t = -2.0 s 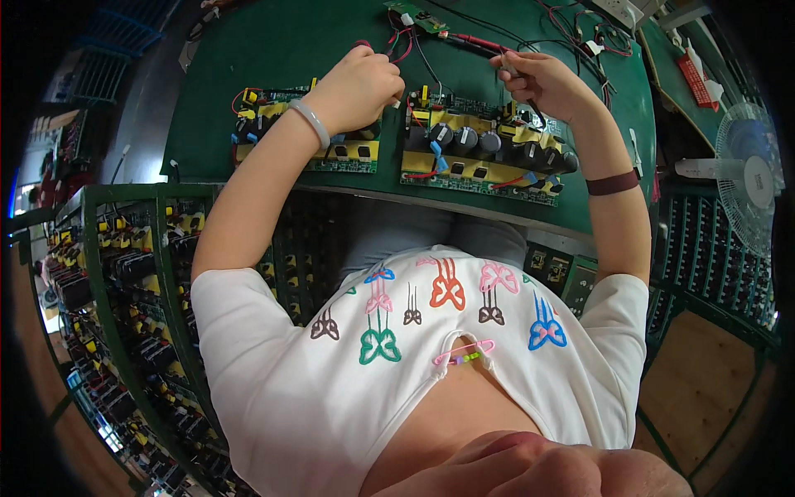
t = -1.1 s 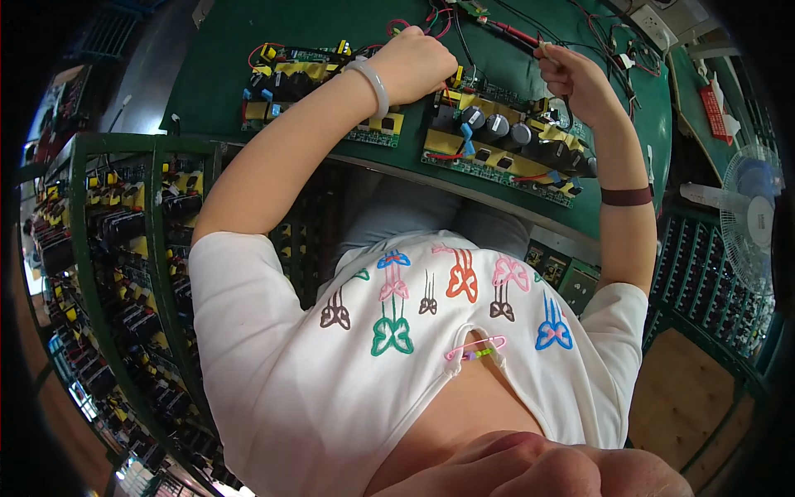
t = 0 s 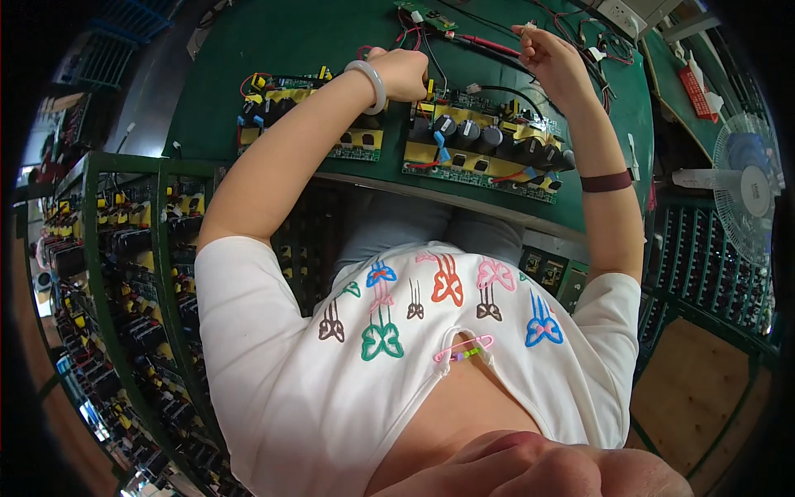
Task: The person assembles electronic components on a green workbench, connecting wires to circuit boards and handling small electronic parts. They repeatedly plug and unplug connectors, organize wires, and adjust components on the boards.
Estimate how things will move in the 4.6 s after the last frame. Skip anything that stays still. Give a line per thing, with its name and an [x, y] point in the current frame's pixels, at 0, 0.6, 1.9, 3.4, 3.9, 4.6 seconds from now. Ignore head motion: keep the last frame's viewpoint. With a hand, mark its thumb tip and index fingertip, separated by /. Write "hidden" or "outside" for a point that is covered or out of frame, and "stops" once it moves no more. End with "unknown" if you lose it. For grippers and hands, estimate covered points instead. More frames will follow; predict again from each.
small green display board with pink wires: [422, 25] [440, 24] stops
white connector on thin wires: [528, 27] [514, 39] [548, 47] [520, 43] [514, 50] [506, 58]
left hand: [412, 93]/[414, 80] [451, 73]/[440, 53] [506, 54]/[518, 49] [504, 55]/[503, 42] [503, 60]/[504, 46] [505, 65]/[506, 52]
right hand: [530, 28]/[511, 26] [529, 37]/[519, 31] [574, 48]/[560, 37] [547, 42]/[534, 38] [540, 50]/[529, 48] [530, 56]/[522, 56]

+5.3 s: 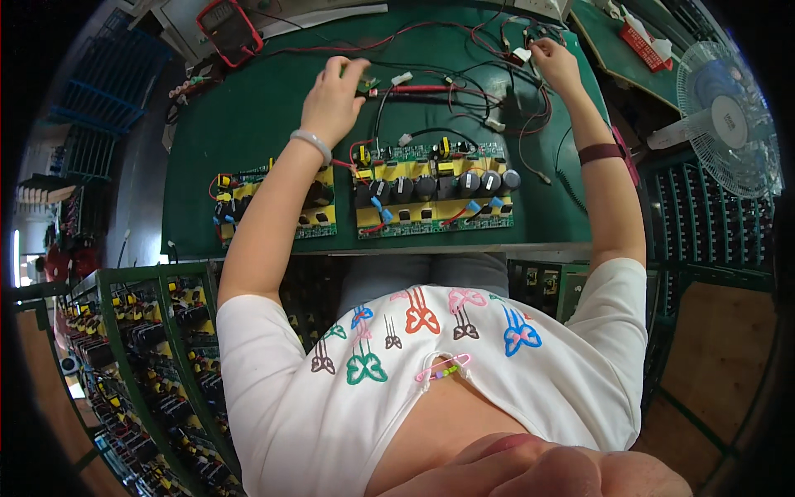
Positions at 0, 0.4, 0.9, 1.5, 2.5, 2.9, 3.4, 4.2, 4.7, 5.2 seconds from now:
gray test probe with yellow lead: [522, 109] [522, 109] [522, 109] [561, 128] [477, 213] [458, 247] [454, 254] [450, 255] [444, 248] [441, 247]
left hand: [360, 92]/[362, 65] [362, 187]/[370, 165] [363, 208]/[369, 198] [551, 249]/[569, 158] [353, 245]/[354, 240] [379, 254]/[379, 251] [382, 257]/[383, 250] [386, 253]/[387, 243] stops
right hand: [527, 44]/[530, 41] [509, 58]/[511, 52] [530, 90]/[529, 75] [550, 121]/[549, 112] [447, 220]/[458, 207] [428, 242]/[437, 234] [421, 246]/[428, 237] stops

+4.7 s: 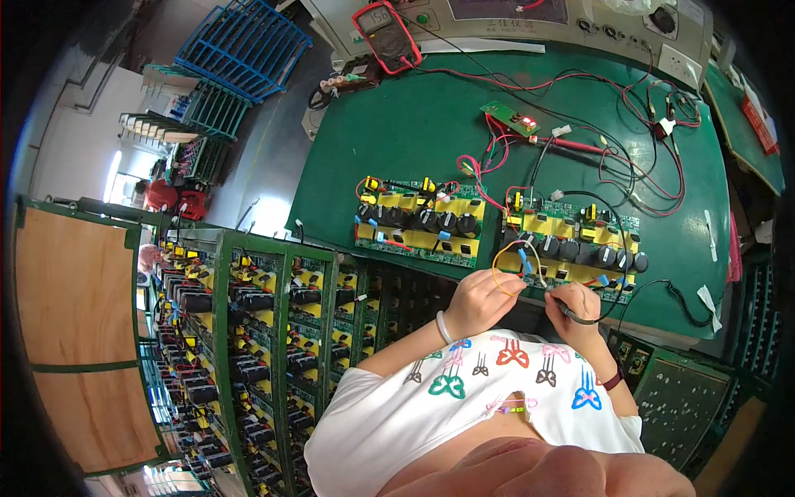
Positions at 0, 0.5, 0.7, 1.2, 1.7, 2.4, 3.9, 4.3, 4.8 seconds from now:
gray test probe with yellow lead: [563, 306] [561, 303] [560, 304] [561, 304] [561, 304] [582, 315] [626, 229] [600, 192] [597, 194]
left hand: [515, 295]/[521, 285] [516, 294]/[522, 285] [516, 294]/[522, 285] [516, 296]/[524, 286] [515, 296]/[523, 286] [515, 290]/[520, 285] [517, 289]/[526, 276] [513, 289]/[527, 264] [515, 288]/[526, 266]
right hand: [547, 296]/[554, 294] [546, 295]/[554, 290] [546, 298]/[553, 290] [547, 297]/[554, 290] [547, 296]/[553, 289] [570, 300]/[577, 294] [606, 227]/[611, 220] [585, 200]/[589, 193] [586, 204]/[589, 195]

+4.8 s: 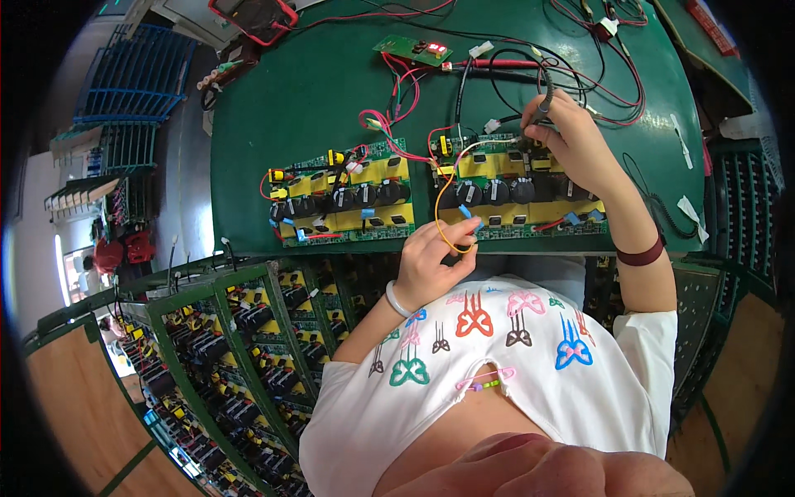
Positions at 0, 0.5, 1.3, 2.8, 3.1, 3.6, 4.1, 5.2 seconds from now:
gray test probe with yellow lead: [540, 113] [535, 117] [507, 113] [680, 115] [644, 89] [649, 113] stops
small green display board with pink wires: [405, 66] [405, 66] [405, 66] [405, 66] [405, 66] [405, 66] [405, 66] [415, 79]
white connector on thin wires: [605, 123] [605, 123] [605, 123] [605, 123] [605, 123] hidden hidden [493, 20]
left hand: [469, 244]/[475, 220] [472, 245]/[478, 218] [470, 245]/[476, 218] [602, 277]/[627, 266] [628, 256]/[646, 239] [407, 226]/[411, 211] [404, 175]/[393, 161] [443, 148]/[445, 140]
right hand: [530, 129]/[532, 119] [532, 129]/[534, 121] [500, 128]/[502, 120] [657, 103]/[649, 80] [638, 85]/[635, 71] [584, 21]/[588, 9] [498, 87]/[502, 78] [467, 26]/[483, 8]

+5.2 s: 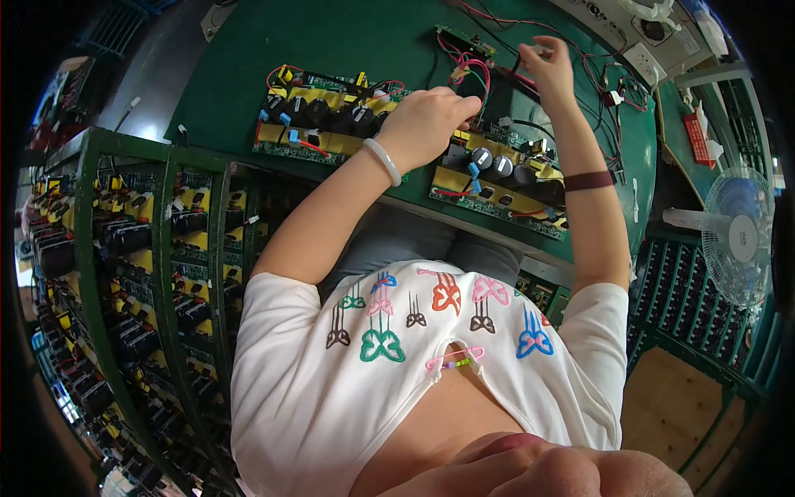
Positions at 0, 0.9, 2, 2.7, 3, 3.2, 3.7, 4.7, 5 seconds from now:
green and yellow circuit board: [509, 173] [509, 173] [521, 180] [545, 189] [540, 189] [541, 189] [541, 190] [536, 184] [536, 184]
green and yellow circuit board: [329, 119] [329, 119] [346, 135] [406, 147] stops
small green display board with pink wires: [462, 57] [455, 56] [467, 54] [467, 54] [458, 53] [459, 52] [460, 55] [444, 55] [444, 56]
white connector on thin wires: [542, 51] [537, 54] [582, 145] hidden hidden hidden hidden hidden hidden
left hand: [461, 118]/[467, 112] [457, 118]/[455, 106] [300, 118]/[289, 105] [457, 136]/[472, 116] [473, 134]/[483, 125] [470, 130]/[486, 127] [477, 132]/[493, 129] [386, 103]/[388, 99] [389, 110]/[388, 104]
right hand: [517, 44]/[533, 39] [549, 49]/[530, 46] [553, 197]/[566, 185] [536, 179]/[546, 169] [524, 167]/[527, 166] [524, 166]/[527, 165] [523, 166]/[526, 166] [528, 169]/[529, 167] [532, 169]/[531, 166]

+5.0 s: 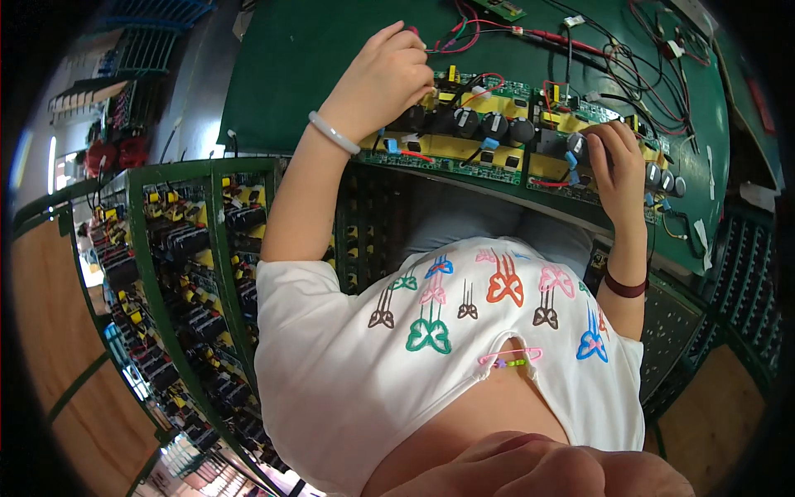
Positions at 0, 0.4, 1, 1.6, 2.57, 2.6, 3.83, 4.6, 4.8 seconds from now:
left hand: [427, 86]/[423, 80] [435, 83]/[428, 80] [436, 77]/[433, 78] [445, 69]/[451, 66] [411, 34]/[421, 15] [409, 39]/[420, 21] [357, 49]/[379, 40] [374, 49]/[394, 39] [356, 55]/[391, 36]
right hand: [592, 137]/[592, 133] [597, 135]/[594, 133] [598, 133]/[597, 124] [561, 15]/[573, 13] [628, 8]/outside [638, 14]/[607, 2] [616, 2]/[603, 5] [615, 4]/outside [615, 4]/outside

